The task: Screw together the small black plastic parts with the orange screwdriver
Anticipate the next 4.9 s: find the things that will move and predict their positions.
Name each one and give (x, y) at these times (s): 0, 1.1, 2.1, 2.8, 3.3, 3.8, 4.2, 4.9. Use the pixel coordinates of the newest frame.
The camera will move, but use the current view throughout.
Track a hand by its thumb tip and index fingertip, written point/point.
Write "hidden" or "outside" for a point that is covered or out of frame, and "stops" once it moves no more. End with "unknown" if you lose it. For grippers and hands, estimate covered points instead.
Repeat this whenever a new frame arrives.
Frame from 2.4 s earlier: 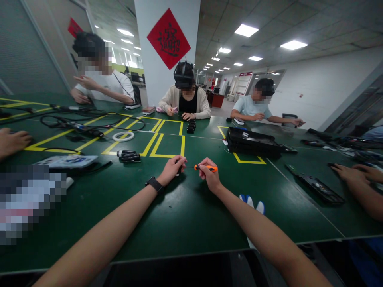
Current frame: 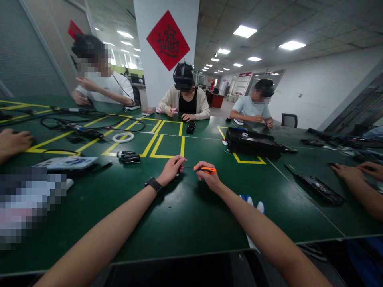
right hand: (197, 172)/(196, 171) (197, 171)/(198, 172) (198, 169)/(197, 168) (201, 164)/(196, 166) (199, 170)/(198, 169) stops

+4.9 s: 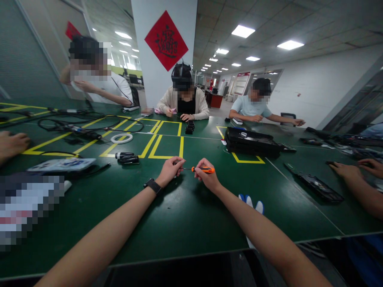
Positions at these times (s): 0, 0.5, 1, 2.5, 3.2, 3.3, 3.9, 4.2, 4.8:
orange and black screwdriver: (199, 170) (192, 168) (191, 171) (194, 169) stops
left hand: (184, 161)/(185, 162) (177, 157)/(177, 160) (180, 159)/(178, 160) (183, 161)/(182, 162) stops
right hand: (196, 168)/(198, 168) (194, 170)/(192, 167) (190, 174)/(189, 174) (195, 170)/(194, 167) (195, 168)/(193, 172) (195, 170)/(194, 171) (195, 171)/(193, 170) (196, 168)/(193, 171) (198, 168)/(194, 171)

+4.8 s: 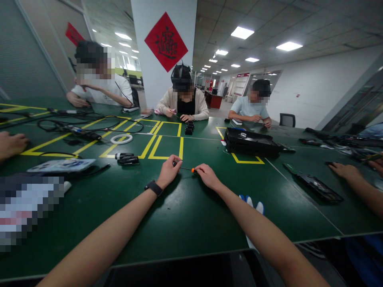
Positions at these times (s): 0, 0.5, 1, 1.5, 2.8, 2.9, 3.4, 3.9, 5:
orange and black screwdriver: (194, 170) (194, 170) (194, 170) (194, 170) (194, 170) (193, 170) (194, 169) (194, 170) (195, 161)
right hand: (198, 169)/(194, 171) (198, 169)/(195, 169) (197, 170)/(194, 170) (196, 171)/(195, 169) (197, 169)/(194, 170) (198, 168)/(193, 171) (197, 170)/(195, 167) (196, 173)/(195, 169) (195, 162)/(196, 160)

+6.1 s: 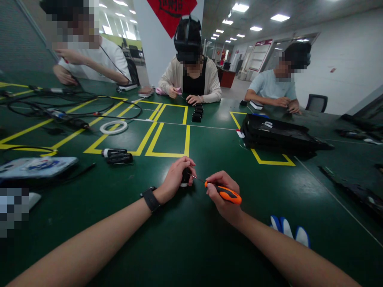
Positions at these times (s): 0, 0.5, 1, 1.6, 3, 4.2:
right hand: (209, 186)/(208, 182) (209, 186)/(211, 183) (209, 189)/(207, 185) (209, 188)/(209, 183) (211, 193)/(206, 194) (207, 196)/(201, 197)

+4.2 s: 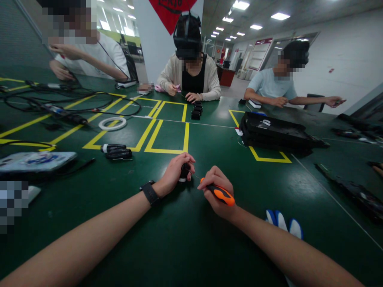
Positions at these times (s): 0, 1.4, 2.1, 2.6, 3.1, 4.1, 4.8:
right hand: (205, 188)/(199, 189) (203, 189)/(202, 188) (207, 187)/(205, 187) (207, 184)/(207, 181) (209, 179)/(211, 178) (208, 181)/(208, 180) (206, 184)/(205, 182)

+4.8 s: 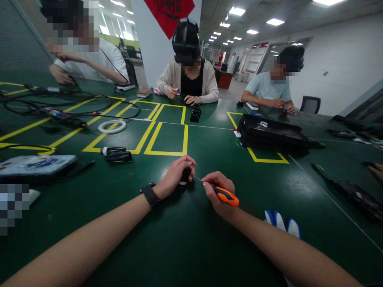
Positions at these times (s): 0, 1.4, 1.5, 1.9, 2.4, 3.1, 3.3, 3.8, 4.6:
right hand: (206, 184)/(204, 183) (206, 185)/(205, 182) (206, 186)/(204, 184) (207, 181)/(205, 178) (206, 184)/(202, 184) (211, 178)/(208, 176) (212, 179)/(209, 179) (206, 187)/(206, 183) (208, 184)/(209, 182)

